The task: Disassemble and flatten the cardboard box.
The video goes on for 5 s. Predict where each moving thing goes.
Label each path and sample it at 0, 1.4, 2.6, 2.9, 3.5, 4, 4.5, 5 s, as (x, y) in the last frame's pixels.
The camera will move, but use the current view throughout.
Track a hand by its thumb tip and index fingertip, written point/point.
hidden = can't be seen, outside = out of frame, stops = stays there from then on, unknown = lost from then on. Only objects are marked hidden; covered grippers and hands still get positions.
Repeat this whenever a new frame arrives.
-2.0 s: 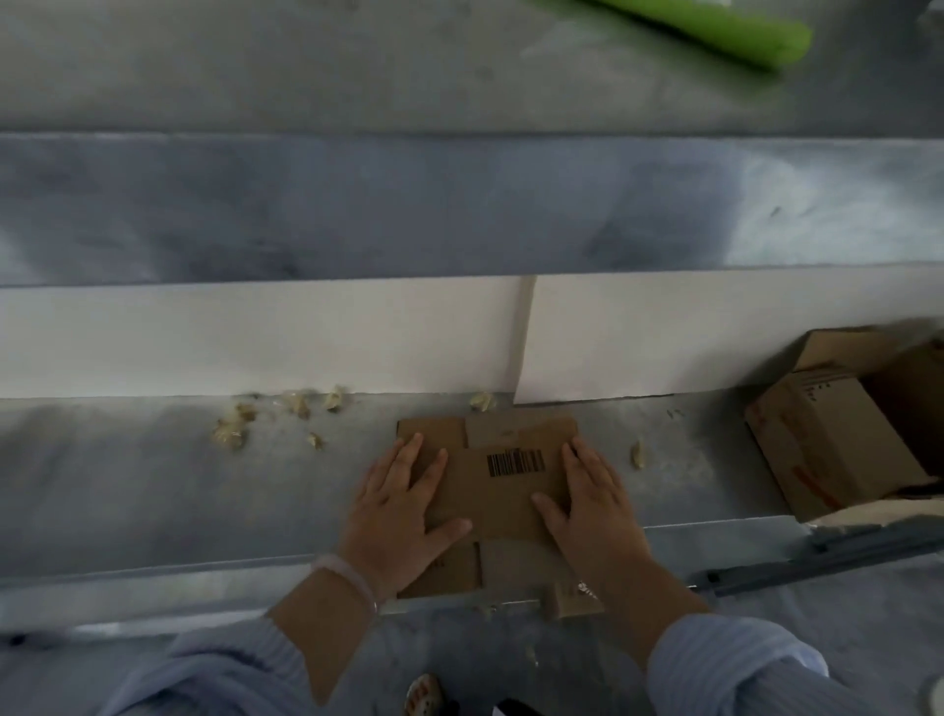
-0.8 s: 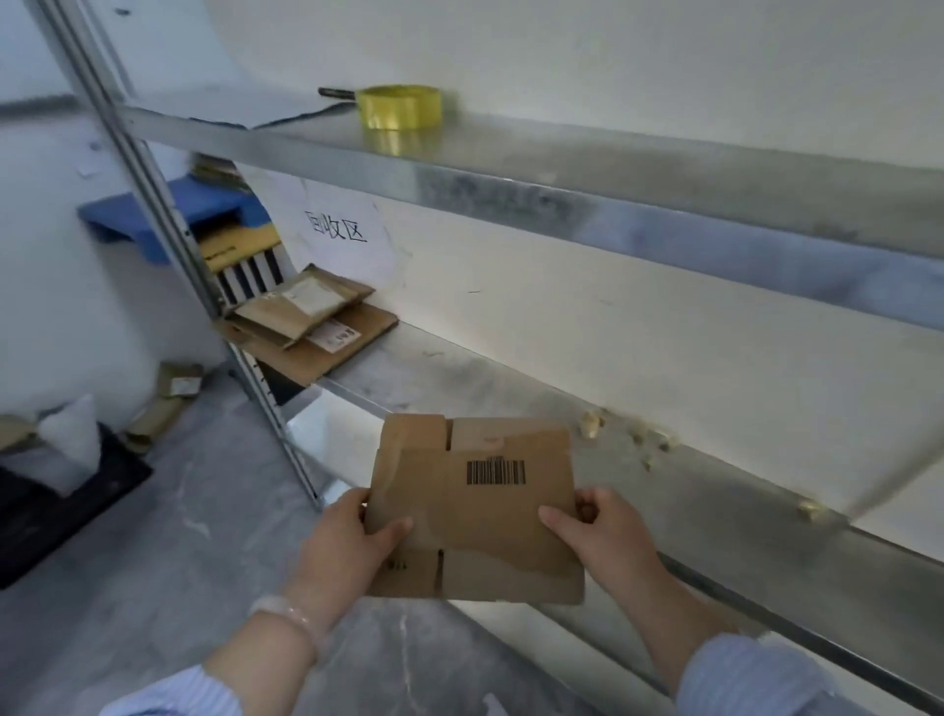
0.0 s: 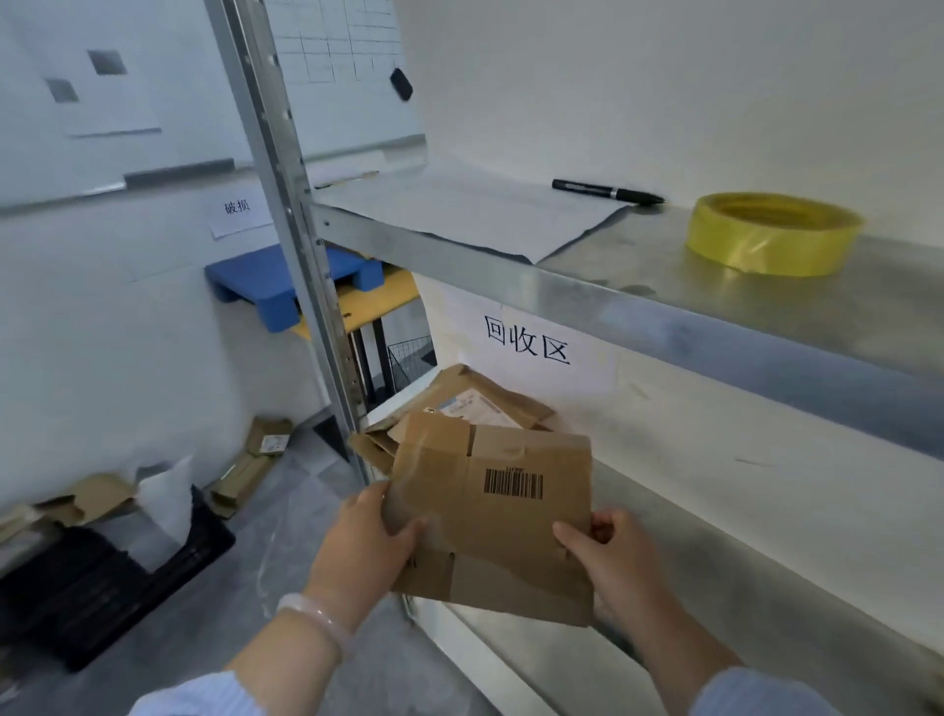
flattened cardboard box with barcode: (491, 517) (438, 400) hidden hidden hidden hidden hidden hidden
left hand: (423, 512)/(396, 480) (520, 457)/(548, 422) unknown
right hand: (551, 525)/(578, 525) (554, 497)/(613, 494) unknown

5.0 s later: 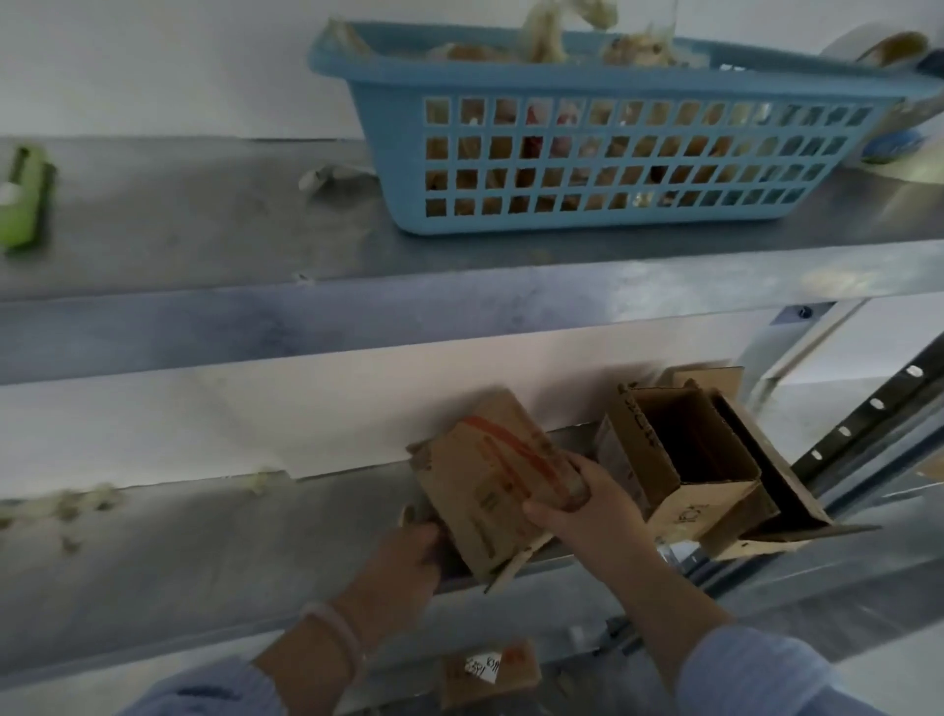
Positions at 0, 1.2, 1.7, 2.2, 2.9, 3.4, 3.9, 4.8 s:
small cardboard box with red stripe: (494, 484) (454, 488) (456, 492) (456, 493) (455, 497) (454, 501) (455, 502) (459, 493)
left hand: (449, 547)/(471, 539) (397, 524)/(394, 540) (378, 508)/(378, 518) (395, 519)/(396, 513) (389, 498)/(397, 478) (386, 493)/(388, 495) (384, 495)/(391, 492) (467, 502)/(467, 473)
right hand: (522, 500)/(547, 453) (459, 525)/(442, 470) (460, 529)/(443, 480) (459, 530)/(442, 484) (460, 536)/(440, 488) (462, 541)/(442, 494) (462, 539)/(441, 494) (519, 529)/(513, 519)

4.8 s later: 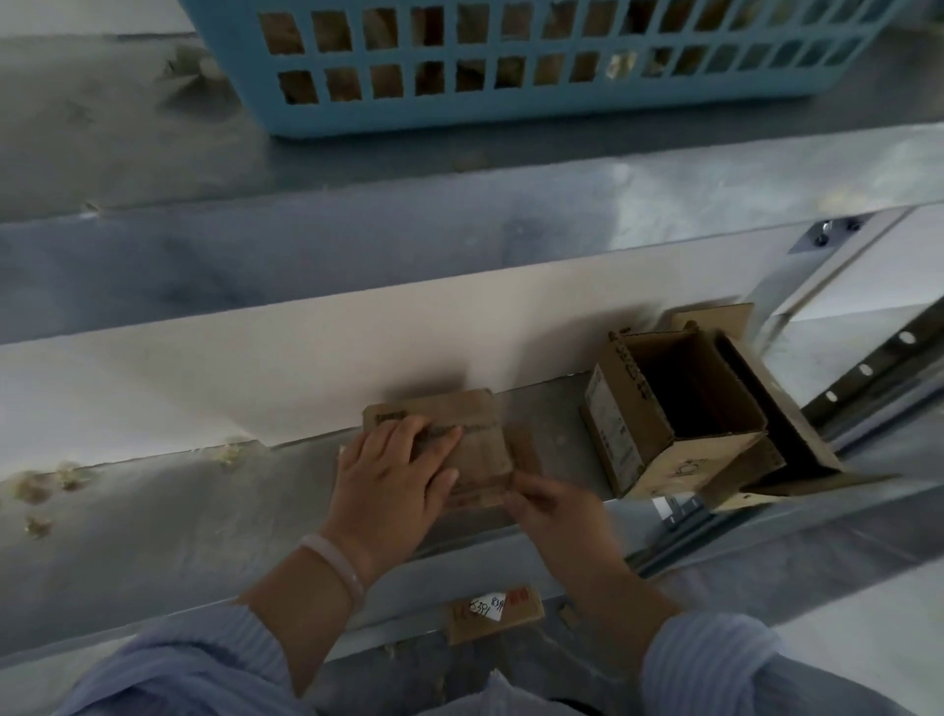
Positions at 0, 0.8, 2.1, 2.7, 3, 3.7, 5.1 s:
small cardboard box with red stripe: (443, 455) (442, 457) (442, 486) (452, 485) (439, 471) (439, 485) (437, 475)
left hand: (446, 468)/(447, 436) (448, 469)/(447, 439) (436, 526)/(450, 478) (440, 503)/(457, 460) (374, 460)/(356, 402) (373, 471)/(371, 434) (374, 439)/(372, 448)
right hand: (504, 492)/(497, 482) (493, 474)/(510, 470) (513, 442)/(493, 426) (505, 434)/(503, 424) (483, 452)/(495, 407) (452, 477)/(437, 433) (443, 468)/(435, 432)

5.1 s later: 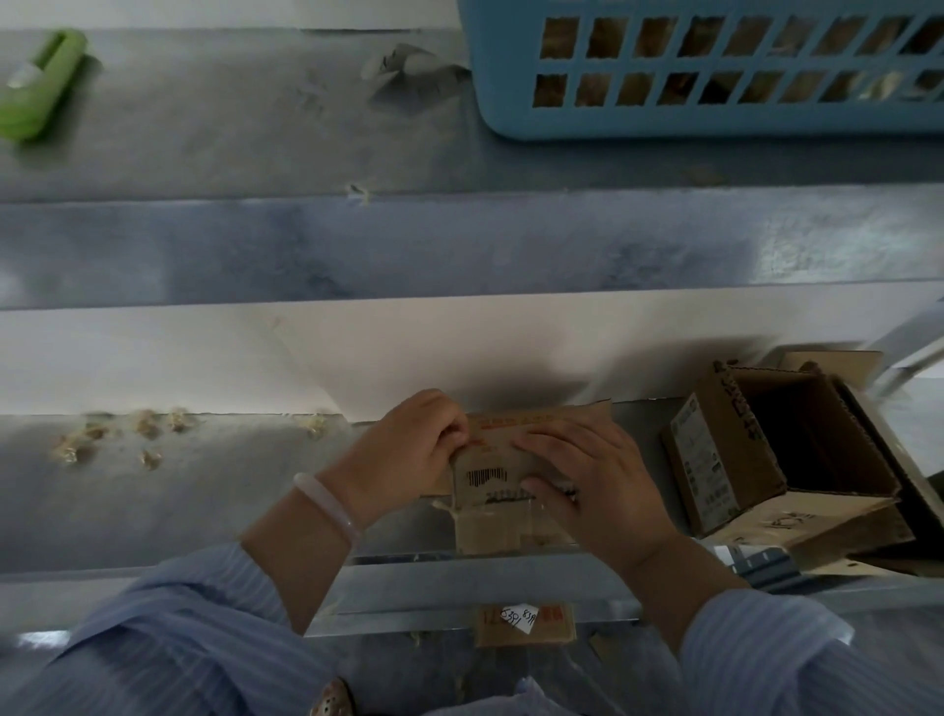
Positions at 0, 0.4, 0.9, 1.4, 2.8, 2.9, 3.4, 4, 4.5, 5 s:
small cardboard box with red stripe: (519, 480) (517, 476) (506, 463) (508, 457) (488, 465) (489, 465) (496, 464) (496, 469) stops
left hand: (461, 433)/(459, 441) (459, 424)/(457, 434) (427, 447)/(432, 445) (442, 442)/(442, 422) (434, 393)/(439, 392) (459, 424)/(469, 422) (438, 435)/(437, 414) (433, 465)/(444, 450) (419, 456)/(418, 442) (451, 429)/(468, 411)
right hand: (525, 474)/(521, 436) (524, 465)/(520, 433) (519, 433)/(512, 399) (518, 430)/(511, 391) (451, 502)/(481, 394) (452, 503)/(484, 394) (479, 462)/(478, 421) (478, 471)/(478, 427) (476, 470)/(476, 422) (492, 449)/(483, 420)

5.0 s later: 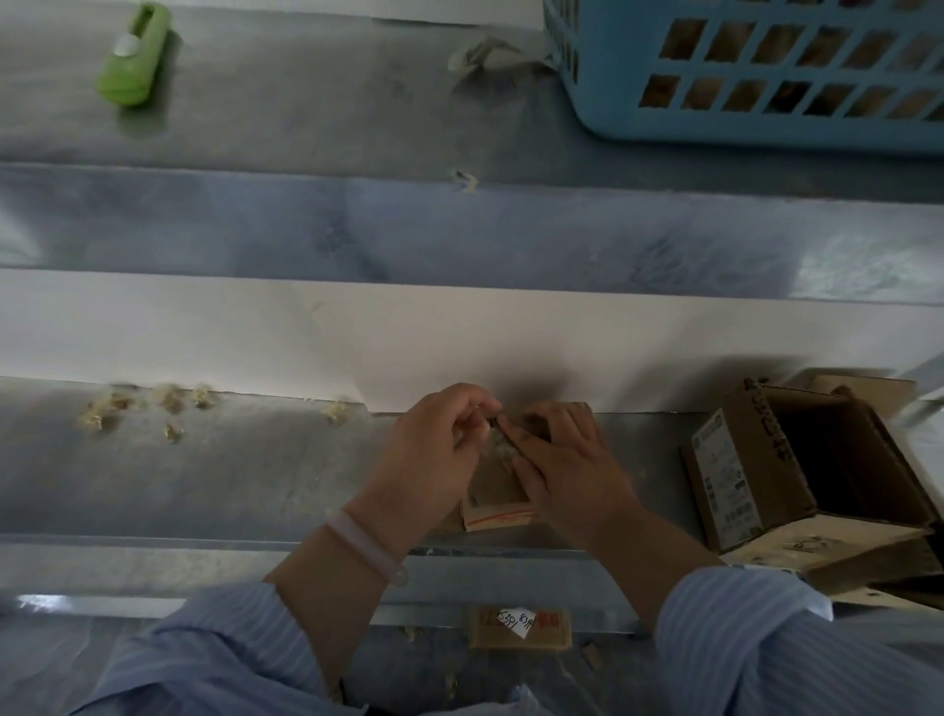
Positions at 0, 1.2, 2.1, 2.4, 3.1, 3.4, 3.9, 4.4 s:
small cardboard box with red stripe: (516, 472) (516, 471) (527, 450) (524, 455) (508, 469) (505, 467) stops
left hand: (479, 426)/(498, 409) (496, 440)/(496, 399) (446, 423)/(471, 385) (502, 430)/(500, 380) (493, 467)/(481, 441) (494, 467)/(474, 431) (493, 465)/(475, 425) (495, 465)/(478, 423)
right hand: (516, 449)/(507, 420) (506, 430)/(505, 437) (588, 405)/(578, 410) (547, 411)/(544, 417) (520, 431)/(512, 434) (505, 438)/(501, 423) (506, 438)/(509, 424) (512, 443)/(511, 448)

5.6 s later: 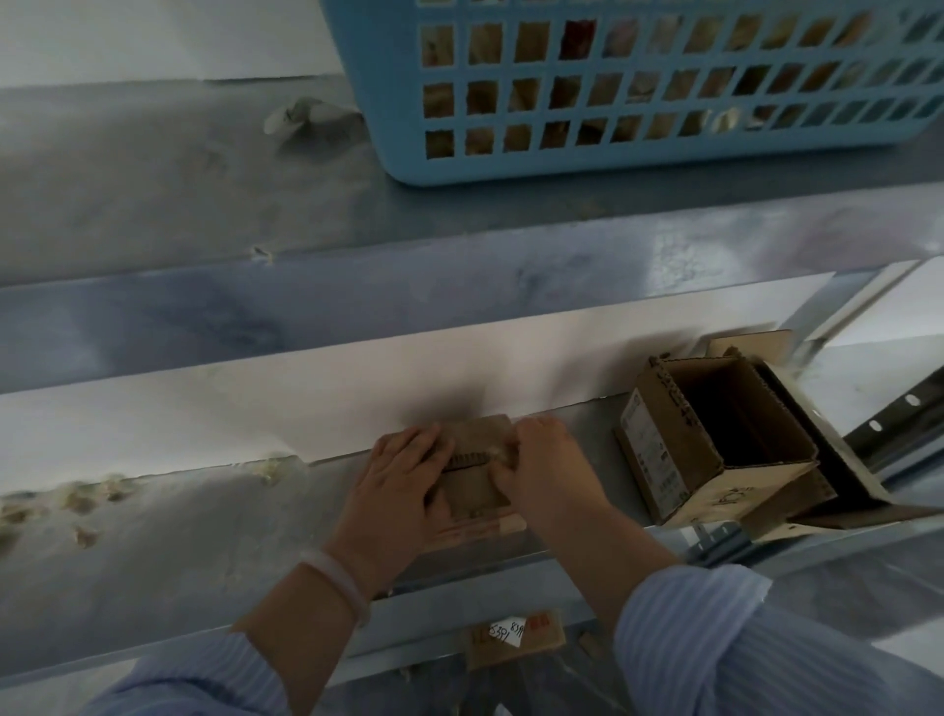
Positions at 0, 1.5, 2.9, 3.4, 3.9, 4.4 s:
small cardboard box with red stripe: (465, 481) (474, 474) (483, 472) stops
left hand: (439, 488)/(447, 444) (465, 490)/(452, 463) stops
right hand: (498, 456)/(507, 439) (547, 455)/(538, 460) (545, 468)/(552, 480) (536, 460)/(550, 480) (554, 453)/(560, 472) (550, 456)/(549, 474)

